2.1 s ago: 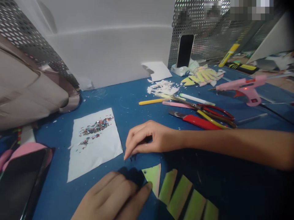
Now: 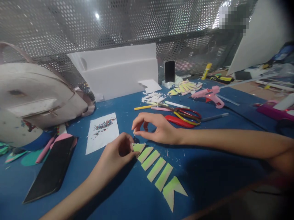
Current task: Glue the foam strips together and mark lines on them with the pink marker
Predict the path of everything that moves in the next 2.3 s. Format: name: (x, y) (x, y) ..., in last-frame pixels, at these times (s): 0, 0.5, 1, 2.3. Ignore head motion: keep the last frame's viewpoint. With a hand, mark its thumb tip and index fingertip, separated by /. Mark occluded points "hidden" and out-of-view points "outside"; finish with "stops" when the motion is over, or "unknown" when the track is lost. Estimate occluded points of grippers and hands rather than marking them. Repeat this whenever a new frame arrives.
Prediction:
left hand: (138, 150)/(134, 145) (144, 148)/(138, 144) (144, 147)/(138, 143) (140, 139)/(138, 141)
right hand: (137, 134)/(134, 131) (138, 140)/(136, 139) (140, 140)/(135, 141) (135, 132)/(139, 127)

